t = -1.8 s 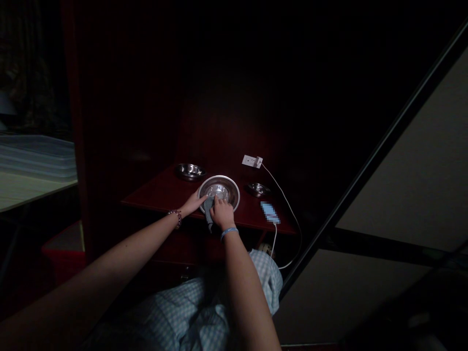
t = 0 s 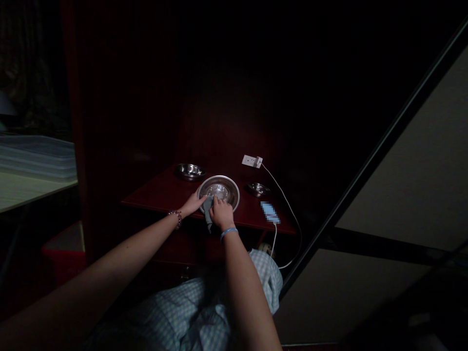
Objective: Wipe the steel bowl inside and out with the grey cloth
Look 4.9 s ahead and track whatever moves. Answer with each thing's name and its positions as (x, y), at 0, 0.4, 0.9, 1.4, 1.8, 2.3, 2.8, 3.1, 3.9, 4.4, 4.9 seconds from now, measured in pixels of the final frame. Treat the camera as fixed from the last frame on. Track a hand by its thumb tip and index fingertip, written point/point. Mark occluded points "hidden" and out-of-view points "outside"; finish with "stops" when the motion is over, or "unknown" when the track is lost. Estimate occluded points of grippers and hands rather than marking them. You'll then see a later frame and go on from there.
grey cloth: (208, 209) (208, 209) (209, 207) (208, 208) (208, 206) (207, 207) (224, 198) (224, 199) (206, 206) (206, 207) (214, 203)
right hand: (211, 207)/(215, 194) (211, 207)/(216, 195) (212, 207)/(217, 194) (211, 207)/(215, 196) (213, 201)/(210, 191) (205, 221)/(205, 202) (217, 223)/(222, 198) (217, 225)/(220, 199) (194, 218)/(204, 198) (194, 216)/(204, 197) (207, 207)/(209, 206)

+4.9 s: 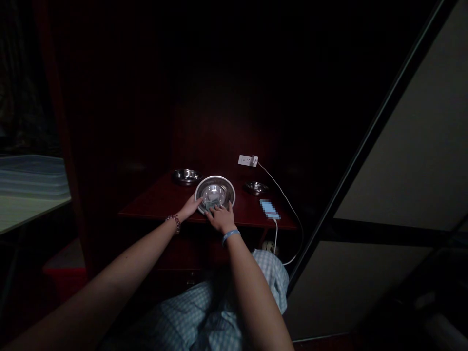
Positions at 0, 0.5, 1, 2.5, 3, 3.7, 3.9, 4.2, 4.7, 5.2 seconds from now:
grey cloth: (213, 206) (226, 197) (223, 203) (211, 207) (213, 206) (222, 201) (217, 204) (207, 208) (204, 208) (219, 205)
right hand: (205, 211)/(208, 209) (216, 209)/(221, 199) (214, 210)/(221, 204) (203, 208)/(207, 203) (206, 209)/(208, 208) (213, 210)/(219, 203) (207, 211)/(214, 208) (199, 212)/(205, 206) (198, 213)/(203, 204) (210, 209)/(215, 211)

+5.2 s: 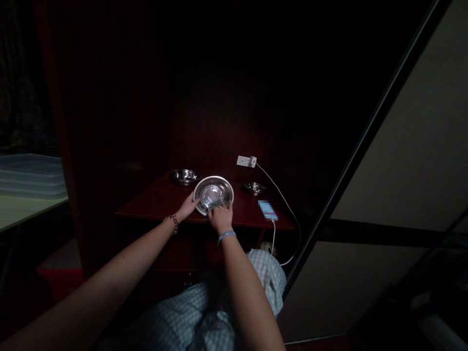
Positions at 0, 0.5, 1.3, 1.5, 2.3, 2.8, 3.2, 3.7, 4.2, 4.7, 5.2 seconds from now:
grey cloth: (217, 205) (218, 204) (202, 209) (205, 206) (222, 197) (216, 204) (202, 210) (202, 205) (211, 202) (211, 205) (207, 208)
right hand: (208, 209)/(213, 211) (210, 212)/(213, 209) (196, 213)/(201, 203) (199, 211)/(200, 206) (214, 208)/(219, 199) (203, 211)/(210, 209) (193, 222)/(200, 204) (205, 206)/(202, 203) (218, 198)/(218, 194) (213, 206)/(206, 200) (202, 212)/(208, 204)

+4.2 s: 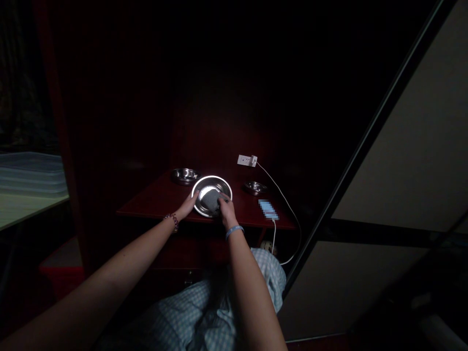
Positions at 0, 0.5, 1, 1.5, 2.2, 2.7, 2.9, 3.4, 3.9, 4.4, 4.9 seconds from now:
grey cloth: (212, 201) (212, 204) (208, 207) (207, 210) (201, 206) (201, 207) (200, 208) (217, 211) (222, 201) (219, 203) (205, 209)
right hand: (219, 197)/(219, 193) (214, 205)/(207, 199) (203, 211)/(208, 203) (199, 214)/(206, 204) (194, 214)/(200, 202) (195, 212)/(201, 201) (194, 211)/(199, 198) (211, 213)/(208, 209) (224, 201)/(221, 192) (214, 206)/(221, 197) (198, 216)/(206, 207)

